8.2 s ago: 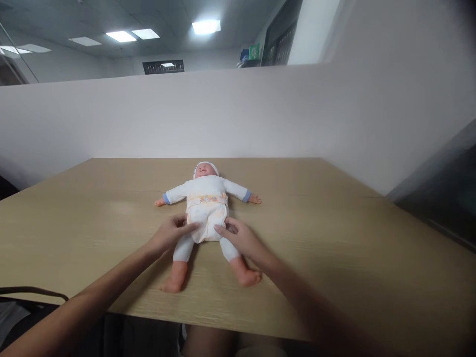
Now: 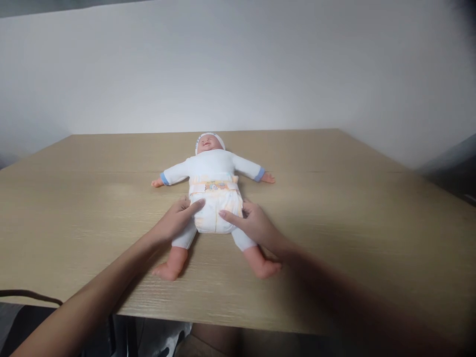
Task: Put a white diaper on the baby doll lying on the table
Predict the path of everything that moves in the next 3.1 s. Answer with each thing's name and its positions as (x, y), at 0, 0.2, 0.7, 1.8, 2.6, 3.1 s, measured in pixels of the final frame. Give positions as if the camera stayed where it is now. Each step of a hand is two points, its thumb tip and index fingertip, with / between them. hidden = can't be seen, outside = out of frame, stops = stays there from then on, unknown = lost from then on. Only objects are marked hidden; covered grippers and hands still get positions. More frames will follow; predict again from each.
left hand: (207, 200)/(206, 218) (208, 202)/(206, 216) (211, 211)/(207, 215) (215, 229)/(213, 209) (213, 232)/(212, 210) (212, 231)/(214, 206)
right hand: (219, 211)/(219, 208) (219, 211)/(219, 209) (219, 216)/(221, 214) (217, 234)/(220, 216) (220, 233)/(219, 215) (220, 229)/(219, 215)

